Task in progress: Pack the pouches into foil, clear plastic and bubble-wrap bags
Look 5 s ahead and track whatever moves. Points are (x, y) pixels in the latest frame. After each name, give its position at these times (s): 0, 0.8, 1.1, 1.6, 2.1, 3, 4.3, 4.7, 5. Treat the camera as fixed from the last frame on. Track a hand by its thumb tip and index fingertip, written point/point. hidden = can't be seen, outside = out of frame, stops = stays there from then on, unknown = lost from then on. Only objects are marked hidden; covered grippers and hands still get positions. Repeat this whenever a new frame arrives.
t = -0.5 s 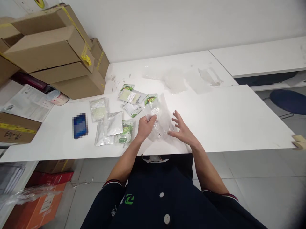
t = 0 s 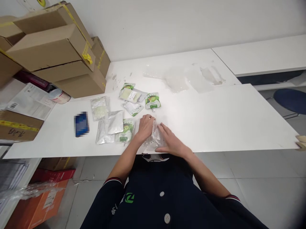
clear plastic sheet with black marks: (154, 135) (183, 114) (179, 121) (179, 112) (179, 112) (179, 112) (176, 104) (176, 102) (176, 106)
green and white kiwi pouch: (153, 101) (153, 101) (153, 101) (159, 100) (184, 127) (180, 130) (180, 115) (177, 113) (176, 116)
left hand: (153, 123)/(154, 119) (150, 131)/(153, 124) (164, 138)/(166, 131) (161, 136)/(165, 135) (164, 136)/(163, 137) (162, 137)/(166, 135) (171, 105)/(171, 108) (171, 104)/(171, 103) (171, 111)/(171, 112)
right hand: (158, 144)/(159, 123) (198, 99)/(203, 99) (163, 102)/(168, 94) (168, 102)/(167, 103) (193, 126)/(189, 125) (187, 129)/(188, 132) (187, 115)/(187, 119) (184, 113)/(187, 107) (188, 123)/(183, 117)

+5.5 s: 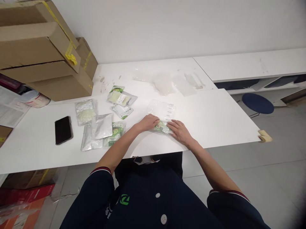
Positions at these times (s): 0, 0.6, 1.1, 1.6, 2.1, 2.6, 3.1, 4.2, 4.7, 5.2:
clear plastic sheet with black marks: (162, 114) (164, 117) (163, 118) (158, 120) (155, 127) (141, 132) (133, 133) (132, 131) stops
green and white kiwi pouch: (163, 127) (164, 117) (162, 118) (159, 123) (155, 127) (141, 132) (133, 133) (132, 131) stops
clear plastic sheet: (183, 85) (183, 85) (183, 85) (183, 85) (183, 85) (183, 85) (176, 90) (160, 108) (151, 113) (168, 105)
left hand: (159, 120)/(159, 123) (155, 118)/(153, 117) (157, 111)/(155, 111) unknown
right hand: (169, 132)/(167, 126) (172, 122)/(173, 122) (166, 114)/(170, 107) (161, 118)/(164, 117) (157, 119)/(155, 113) (141, 122)/(142, 121) (164, 96)/(165, 95) (181, 103)/(180, 112) (160, 114)/(161, 115) (159, 106)/(163, 98)

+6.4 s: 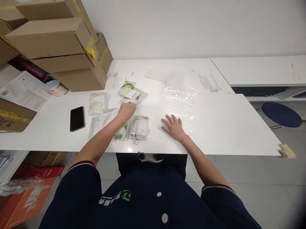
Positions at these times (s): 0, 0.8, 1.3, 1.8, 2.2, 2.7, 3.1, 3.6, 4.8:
clear plastic sheet: (178, 111) (178, 111) (178, 111) (178, 111) (178, 111) (179, 103) (180, 104) (179, 111) (179, 121)
green and white kiwi pouch: (128, 102) (190, 113) (184, 124) (184, 122) (182, 120) (185, 115) (182, 111) (184, 121) (180, 121)
left hand: (130, 107)/(131, 107) (177, 115)/(173, 119) (170, 129)/(173, 133) (170, 130)/(170, 131) (170, 128)/(170, 130) (173, 109)/(175, 111) (170, 115)/(177, 109) (170, 114)/(171, 116) (163, 115)/(174, 109)
right hand: (163, 126)/(162, 119) (200, 115)/(202, 112) (193, 124)/(196, 120) (186, 128)/(184, 124) (186, 127)/(184, 122) (193, 118)/(190, 116) (188, 107)/(189, 105) (188, 126)/(185, 118) (182, 120)/(179, 117)

